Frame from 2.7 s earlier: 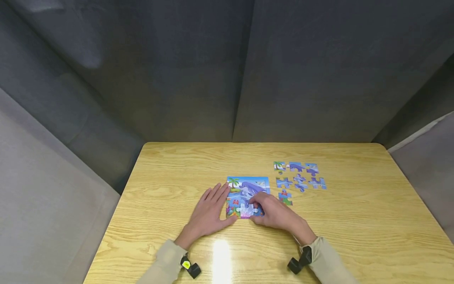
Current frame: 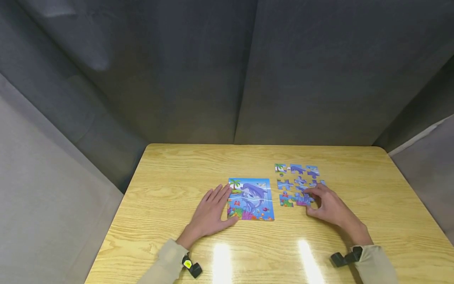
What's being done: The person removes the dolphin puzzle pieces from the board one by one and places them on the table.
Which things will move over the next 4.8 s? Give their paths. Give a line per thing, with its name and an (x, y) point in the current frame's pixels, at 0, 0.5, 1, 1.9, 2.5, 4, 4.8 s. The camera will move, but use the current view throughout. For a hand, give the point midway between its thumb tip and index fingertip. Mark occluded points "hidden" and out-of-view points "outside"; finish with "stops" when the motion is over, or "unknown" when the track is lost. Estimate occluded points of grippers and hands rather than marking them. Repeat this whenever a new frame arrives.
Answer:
right hand: (309, 199) (310, 200) (311, 201) (300, 198) (278, 204) (268, 206) (268, 215)

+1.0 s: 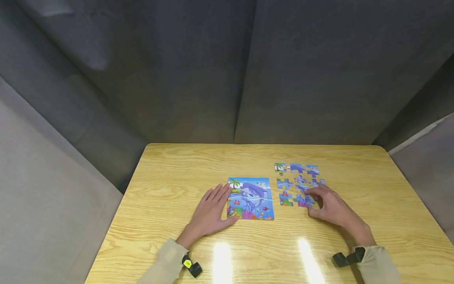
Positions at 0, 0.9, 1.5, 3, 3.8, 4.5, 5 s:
right hand: (311, 200) (300, 197) (278, 203) (268, 205) (268, 214) (273, 216) (280, 214)

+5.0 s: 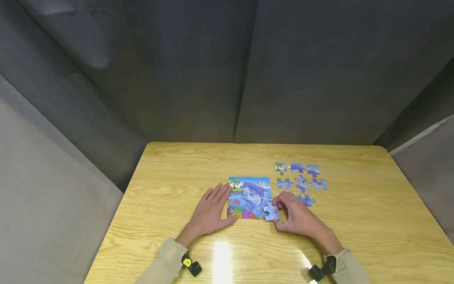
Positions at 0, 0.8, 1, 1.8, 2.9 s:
blue corner puzzle piece with red fish: (272, 213) (293, 207) (301, 205) (321, 200) hidden
right hand: (279, 214) (301, 207) (308, 205) (325, 200) unknown

